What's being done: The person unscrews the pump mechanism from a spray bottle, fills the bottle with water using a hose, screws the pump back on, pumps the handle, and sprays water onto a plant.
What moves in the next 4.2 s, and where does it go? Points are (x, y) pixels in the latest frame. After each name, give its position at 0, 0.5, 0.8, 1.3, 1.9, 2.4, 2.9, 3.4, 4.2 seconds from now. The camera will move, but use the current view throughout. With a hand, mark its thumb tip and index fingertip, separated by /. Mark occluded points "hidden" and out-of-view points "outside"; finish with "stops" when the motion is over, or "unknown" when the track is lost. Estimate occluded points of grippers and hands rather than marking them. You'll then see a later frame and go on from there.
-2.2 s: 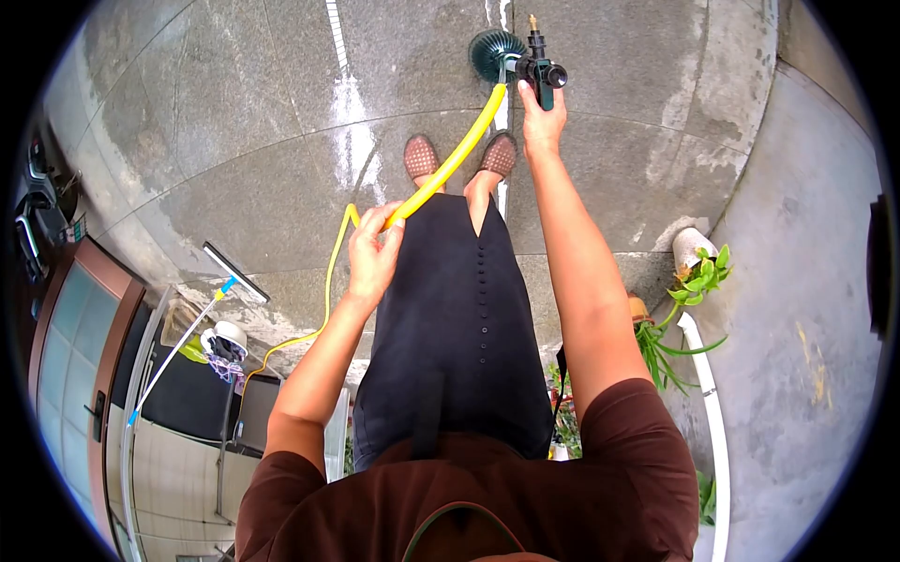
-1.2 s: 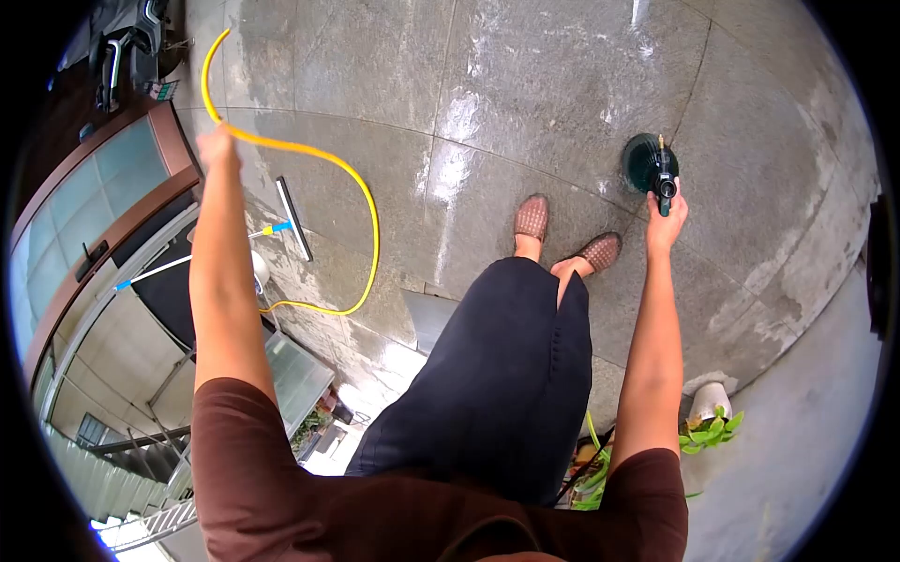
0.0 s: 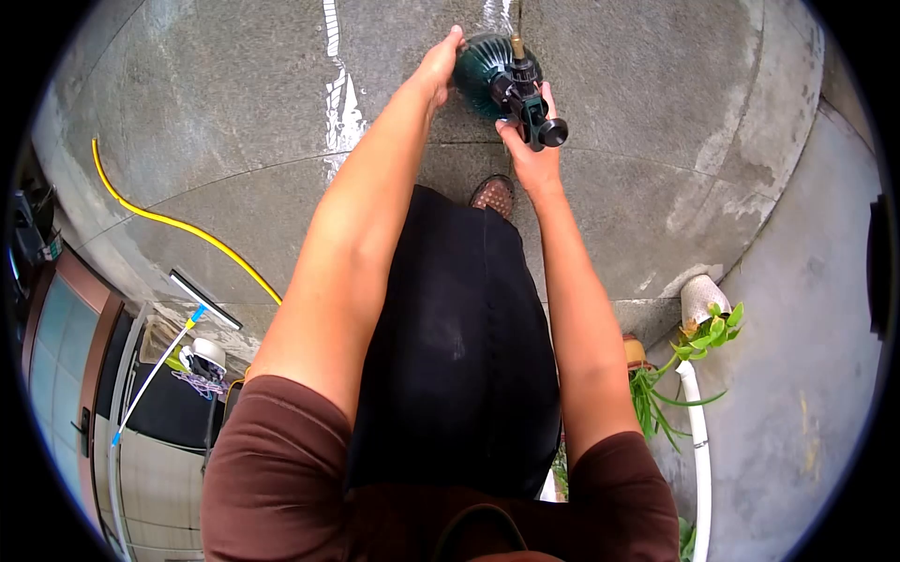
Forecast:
green ribbed spray bottle: (485, 73) (515, 137) outside hidden hidden hidden hidden hidden hidden
black pump head with brass nozzle: (527, 101) (551, 240) hidden hidden hidden hidden hidden hidden hidden
left hand: (457, 25)/(469, 42) (450, 80)/(489, 102) (334, 375)/(531, 393) unknown
right hand: (498, 125)/(534, 82) (544, 272)/(566, 181) unknown

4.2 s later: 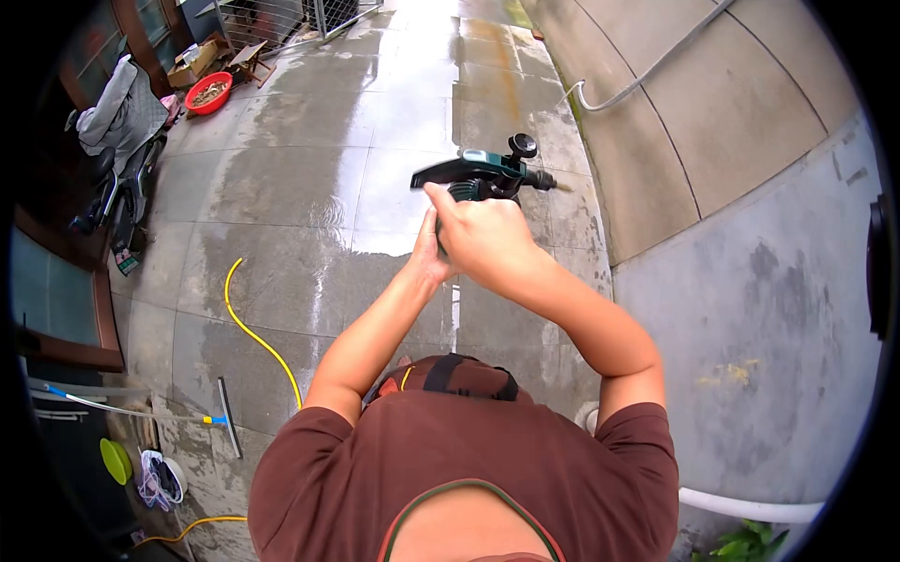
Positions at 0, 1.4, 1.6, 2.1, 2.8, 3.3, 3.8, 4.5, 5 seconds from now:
green ribbed spray bottle: (461, 194) (378, 181) (386, 165) (397, 94) (364, 39) (366, 26) (328, 22) (253, 87) (190, 155)
black pump head with brass nozzle: (492, 170) (375, 134) (381, 114) (396, 67) (374, 5) outside outside (244, 48) (172, 116)
left hand: (438, 195)/(474, 199) (352, 157)/(380, 160) (365, 140)/(388, 140) (370, 83)/(396, 86) (349, 33)/(368, 31) (348, 21)/(366, 20) (312, 22)/(328, 18) (233, 95)/(244, 83) (172, 171)/(178, 159)
right hand: (452, 229)/(440, 196) (425, 122)/(419, 95) (407, 116)/(400, 77) (442, 26)/(435, 12) (370, 14)/(374, 21) outside outside (253, 46)/(233, 46) (181, 117)/(161, 119)

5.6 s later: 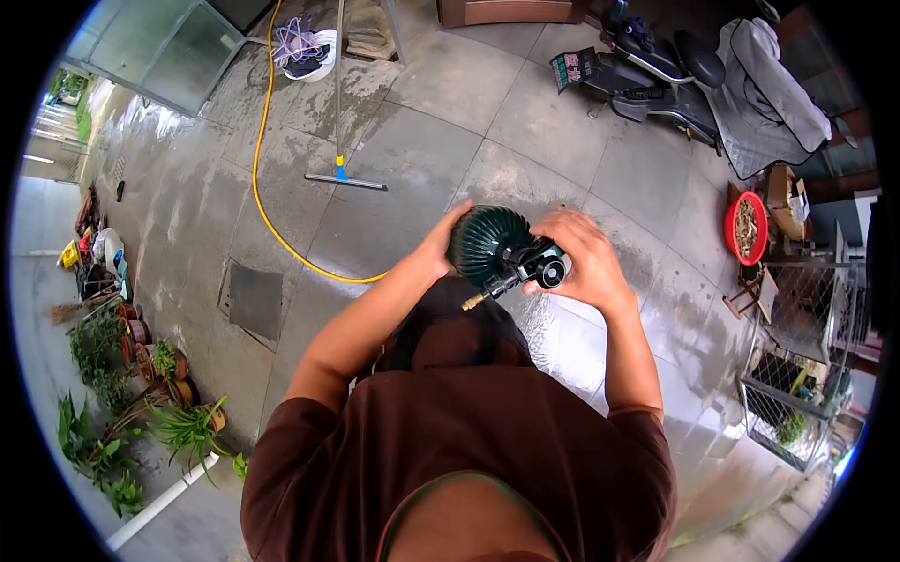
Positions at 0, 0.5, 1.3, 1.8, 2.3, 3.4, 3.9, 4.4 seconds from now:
green ribbed spray bottle: (489, 244) (529, 192) (550, 74) (578, 68) (583, 52) (685, 129) (736, 208) (790, 255)
black pump head with brass nozzle: (533, 263) (563, 192) (567, 32) (600, 32) (599, 14) (733, 107) (779, 207) (810, 269)
left hand: (470, 200)/(496, 217) (524, 149)/(537, 167) (565, 53)/(566, 70) (588, 49)/(590, 62) (605, 46)/(602, 54) (712, 128)/(706, 146) (757, 215)/(753, 228) (786, 267)/(783, 278)
right hand: (524, 291)/(539, 232) (546, 211)/(576, 171) (544, 27)/(590, 36) (582, 27)/(617, 36) (582, 7)/(616, 22) (720, 93)/(735, 120) (772, 196)/(770, 208) (807, 257)/(804, 264)

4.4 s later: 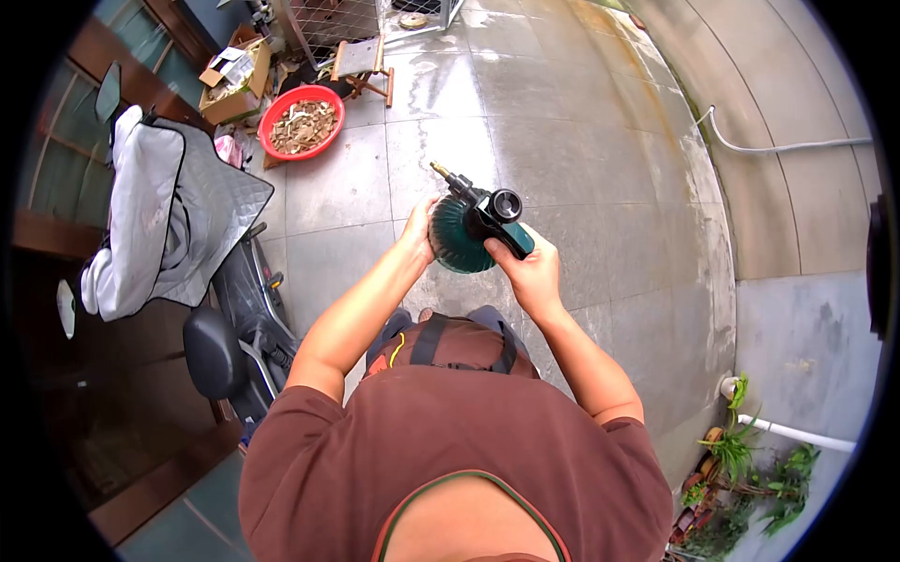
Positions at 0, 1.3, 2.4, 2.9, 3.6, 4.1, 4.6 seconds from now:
green ribbed spray bottle: (461, 236) (477, 3) outside outside outside outside outside
black pump head with brass nozzle: (492, 216) outside outside outside outside outside outside
left hand: (446, 192)/(469, 197) outside outside outside outside outside outside
right hand: (487, 245)/(491, 236) outside/(485, 0) outside outside outside outside outside

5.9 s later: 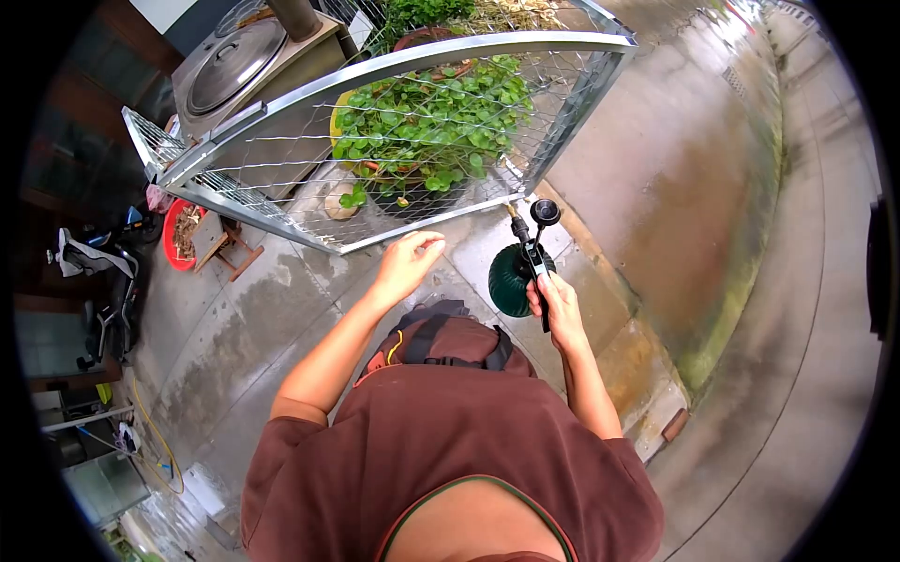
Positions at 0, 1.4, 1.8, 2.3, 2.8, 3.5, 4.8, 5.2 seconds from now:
green ribbed spray bottle: (516, 281) (492, 278) (495, 278) (498, 279) (488, 255) (514, 260) (493, 255) (493, 257)
black pump head with brass nozzle: (533, 251) (519, 250) (525, 252) (532, 254) (541, 215) (573, 213) (572, 176) (565, 178)
left hand: (441, 246)/(440, 239) (490, 191)/(502, 196) (494, 196)/(498, 202) (474, 182)/(496, 202) (463, 216)/(475, 220) (375, 170)/(390, 169) (475, 238)/(492, 211) (475, 243)/(487, 215)

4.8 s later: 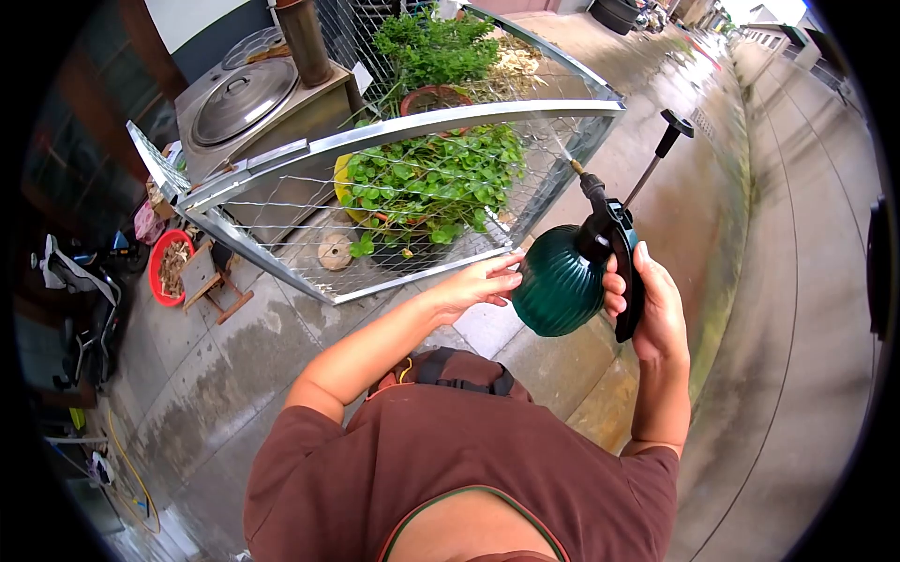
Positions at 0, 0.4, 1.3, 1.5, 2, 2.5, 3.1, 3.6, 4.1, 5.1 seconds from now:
green ribbed spray bottle: (557, 282) (559, 283) (559, 281) (562, 287) (551, 289) (543, 308) (530, 330) (528, 325) (519, 347) (515, 338)
black pump head with brass nozzle: (612, 223) (609, 225) (614, 225) (612, 232) (599, 236) (580, 264) (548, 295) (542, 297) (540, 322) (540, 319)
left hand: (521, 276)/(522, 257) (519, 281)/(517, 260) (525, 274)/(526, 256) (528, 281)/(529, 261) (513, 284)/(517, 264) (511, 291)/(520, 285) (505, 311)/(509, 314) (535, 269)/(527, 235) (558, 293)/(537, 290) (568, 267)/(552, 275)
right hand: (644, 242)/(614, 266) (639, 244)/(611, 269) (645, 247)/(616, 269) (644, 252)/(615, 274) (632, 256)/(604, 280) (601, 278)/(578, 297) (558, 306)/(547, 323) (553, 311)/(541, 328) (538, 323)/(533, 343) (536, 323)/(533, 341)

